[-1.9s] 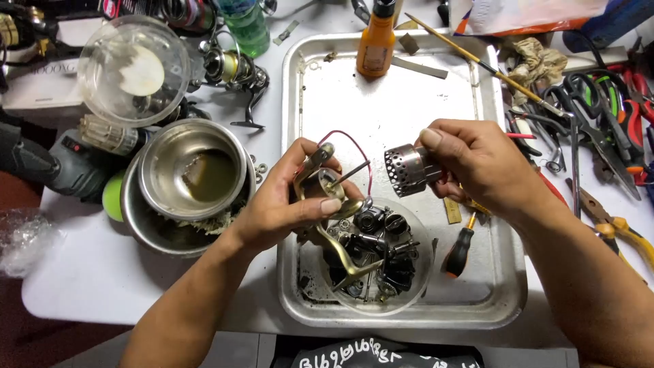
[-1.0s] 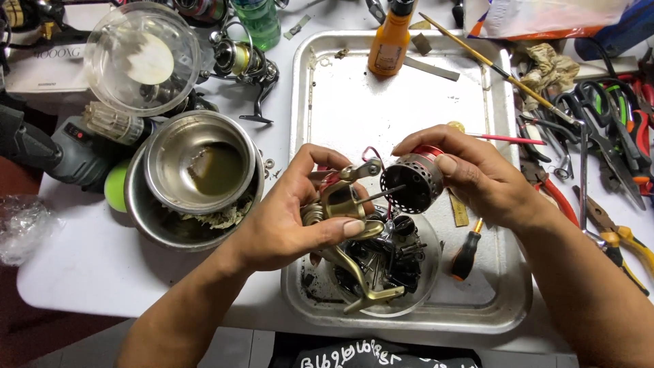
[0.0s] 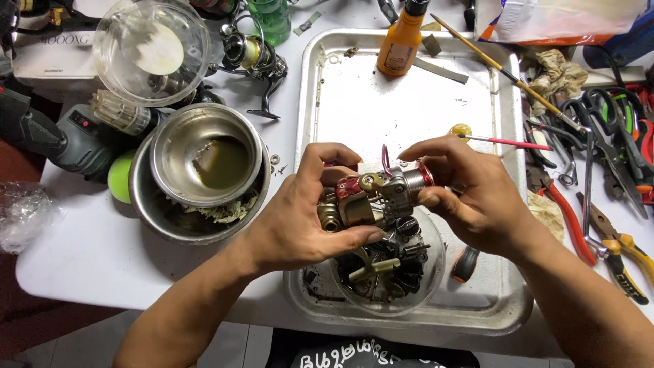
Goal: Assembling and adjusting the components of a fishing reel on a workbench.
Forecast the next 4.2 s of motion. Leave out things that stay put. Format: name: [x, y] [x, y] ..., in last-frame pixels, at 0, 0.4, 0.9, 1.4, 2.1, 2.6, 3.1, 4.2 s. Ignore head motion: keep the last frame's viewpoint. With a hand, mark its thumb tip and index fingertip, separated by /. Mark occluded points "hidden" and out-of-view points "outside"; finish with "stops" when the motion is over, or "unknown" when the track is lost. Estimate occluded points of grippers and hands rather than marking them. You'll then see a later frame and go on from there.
gold spinning reel body with red bail: [347, 206] [347, 206] [349, 211] [352, 215] [350, 216] [350, 229] [353, 237] [363, 243]
silver perforated spool with red rim: [405, 190] [399, 200] [398, 209] [399, 220] [398, 223] [400, 250] [403, 252] [409, 256]
left hand: [376, 238]/[357, 163] [371, 235]/[363, 167] [373, 242]/[362, 184] [370, 250]/[367, 189] [366, 248]/[366, 187] [357, 276]/[378, 197] [361, 259]/[385, 209] [366, 280]/[398, 207]
right hand: [425, 195]/[407, 160] [407, 224]/[402, 170] [413, 250]/[408, 186] [398, 262]/[421, 201] [411, 251]/[408, 193] [401, 281]/[408, 216] [381, 302]/[426, 228] [383, 304]/[438, 238]

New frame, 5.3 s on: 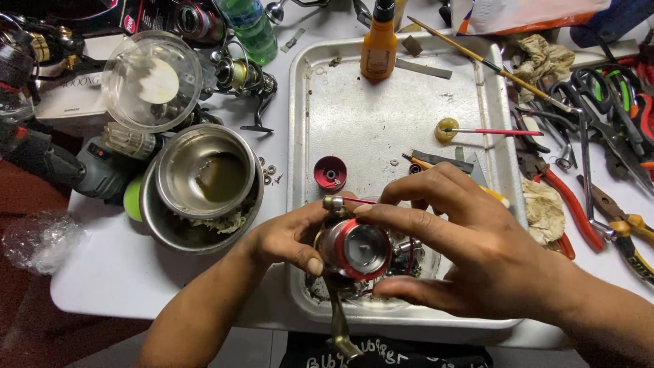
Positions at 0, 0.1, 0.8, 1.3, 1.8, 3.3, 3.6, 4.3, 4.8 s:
gold spinning reel body with red bail: [327, 243] [333, 238] [332, 206] [329, 205] [331, 206] [333, 209] [330, 205] [328, 204] [331, 210]
silver perforated spool with red rim: [357, 247] [368, 241] [372, 198] [370, 198] [370, 198] [373, 203] [375, 196] [365, 195] [366, 211]
left hand: [319, 269]/[375, 215] [337, 267]/[378, 207] [359, 237]/[345, 159] [356, 236]/[346, 153] [355, 235]/[350, 153] [355, 244]/[360, 162] [355, 234]/[358, 159] [351, 236]/[352, 142] [328, 231]/[353, 177]
right hand: [376, 295]/[362, 206] [383, 271]/[367, 200] [391, 223]/[376, 176] [384, 223]/[374, 178] [380, 228]/[369, 186] [384, 208]/[389, 197] [392, 208]/[389, 190] [414, 213]/[377, 176] [410, 237]/[391, 177]

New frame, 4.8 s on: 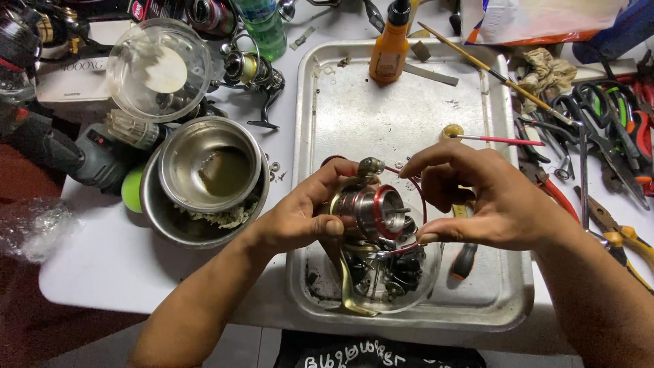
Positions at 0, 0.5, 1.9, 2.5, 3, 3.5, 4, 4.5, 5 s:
gold spinning reel body with red bail: [343, 210] [332, 211] [346, 200] [342, 198] [312, 166] [296, 185] [281, 247] [264, 251] [267, 131]
silver perforated spool with red rim: [378, 212] [358, 211] [390, 194] [384, 189] [327, 141] [316, 165] [287, 209] [261, 215] [221, 59]
left hand: [341, 229]/[366, 177] [314, 221]/[356, 172] [372, 230]/[372, 164] [374, 224]/[373, 163] [331, 175]/[309, 119] [325, 202]/[278, 105] [234, 194]/[306, 157] [220, 323]/[256, 179] [246, 92]/[242, 28]
right hand: [421, 239]/[404, 179] [408, 233]/[409, 204] [410, 223]/[402, 176] [398, 201]/[419, 207] [397, 208]/[387, 158] [380, 240]/[376, 173] [366, 242]/[358, 238] [354, 236]/[356, 245] [353, 136]/[385, 65]

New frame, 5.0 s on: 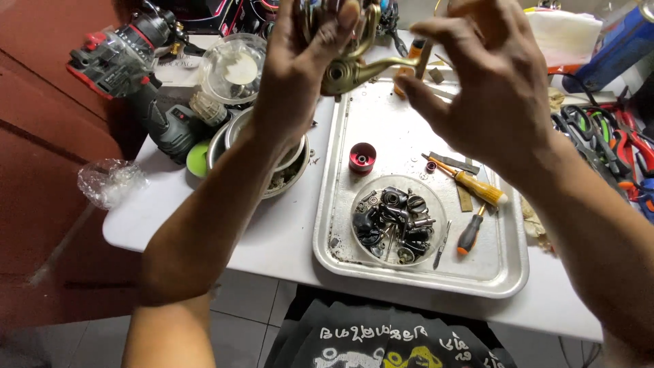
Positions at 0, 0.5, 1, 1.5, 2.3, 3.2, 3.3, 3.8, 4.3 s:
gold spinning reel body with red bail: [343, 63] [343, 107] [379, 150] [401, 136] [455, 134] [526, 137] [525, 137] [529, 141] [503, 151]
silver perforated spool with red rim: [329, 14] [340, 67] [386, 119] [412, 105] [475, 112] [553, 121] [553, 121] [558, 121] [526, 130]
left hand: [347, 23]/[337, 6] [344, 70]/[340, 55] [360, 123]/[352, 98] [362, 186]/[354, 160] [218, 73]/[200, 44] [288, 61]/[284, 46] [356, 106]/[364, 96] [412, 141]/[412, 146] [415, 151]/[415, 147]
right hand: [393, 76]/[418, 25] [374, 101]/[384, 98] [413, 157]/[410, 153] [425, 148]/[431, 142] [475, 155]/[492, 162] [538, 163]/[558, 167] [538, 161]/[555, 167] [547, 165]/[555, 164] [530, 167]/[536, 163]

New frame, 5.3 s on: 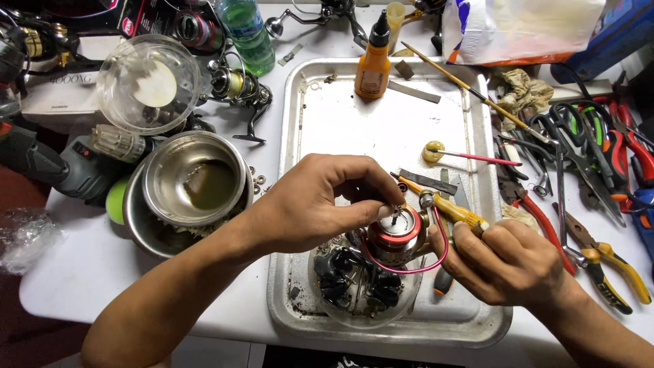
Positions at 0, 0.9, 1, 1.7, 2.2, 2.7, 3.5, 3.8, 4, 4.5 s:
gold spinning reel body with red bail: [401, 250] [385, 274] [383, 276] [424, 205] [446, 197] [448, 197] [441, 208] [418, 245] [407, 251] [400, 256]
silver perforated spool with red rim: [395, 231] [378, 258] [376, 261] [440, 179] [467, 166] [462, 169] [456, 181] [420, 222] [407, 231] [399, 237]
small metal washer: [395, 209] [373, 242] [372, 245] hidden hidden hidden hidden hidden hidden hidden
small metal nut: [394, 200] [394, 200] [394, 200] [394, 200] [394, 200] [398, 191] [407, 174] [411, 204] [407, 209] [405, 219]
left hand: [386, 211]/[403, 202] [365, 240]/[383, 239] [362, 242]/[382, 243] [361, 198]/[374, 183] [379, 217]/[386, 202] [395, 190]/[399, 189] [402, 178]/[403, 170] [404, 207]/[412, 195] [399, 213]/[408, 204] [403, 221]/[410, 215]
right hand: [443, 240]/[432, 229] [430, 264]/[436, 257] [430, 264]/[436, 257] [471, 206]/[468, 197] [489, 199]/[491, 191] [489, 198]/[494, 193] [491, 212]/[485, 200] [464, 226]/[468, 232] [461, 231]/[450, 229] [458, 241]/[450, 239]

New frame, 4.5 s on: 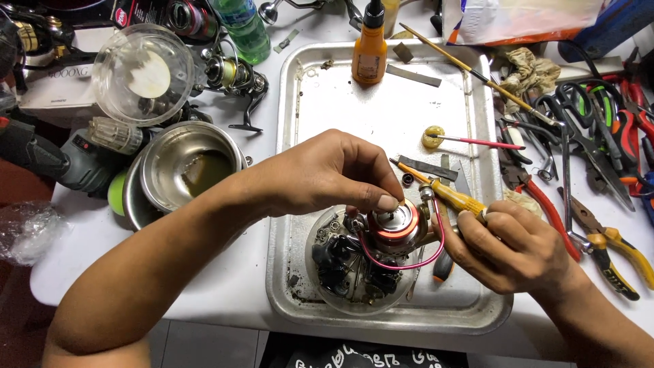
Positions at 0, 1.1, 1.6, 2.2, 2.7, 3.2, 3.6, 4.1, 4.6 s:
gold spinning reel body with red bail: [394, 243] [389, 261] [402, 275] [402, 273] [400, 273] [402, 284] [406, 280] [411, 282] [418, 291]
silver perforated spool with red rim: [393, 224] [387, 229] [397, 233] [398, 231] [396, 232] [394, 243] [397, 237] [400, 238] [405, 247]
small metal nut: [396, 205] [388, 200] [395, 195] [394, 185] [393, 196] [387, 205] [391, 196] [390, 193] [392, 200]
left hand: [393, 207]/[401, 201] [381, 201]/[398, 197] [387, 199]/[407, 191] [385, 189]/[394, 177] [384, 201]/[394, 191] [379, 207]/[389, 202] [384, 200]/[391, 195] [383, 195]/[388, 191] [380, 205]/[387, 196]
right hand: [453, 227]/[445, 226] [439, 246]/[436, 233] [447, 258]/[434, 241] [440, 255]/[436, 238] [441, 258]/[434, 238] [439, 261]/[429, 246] [437, 264]/[435, 247] [438, 264]/[435, 245] [444, 276]/[433, 253]

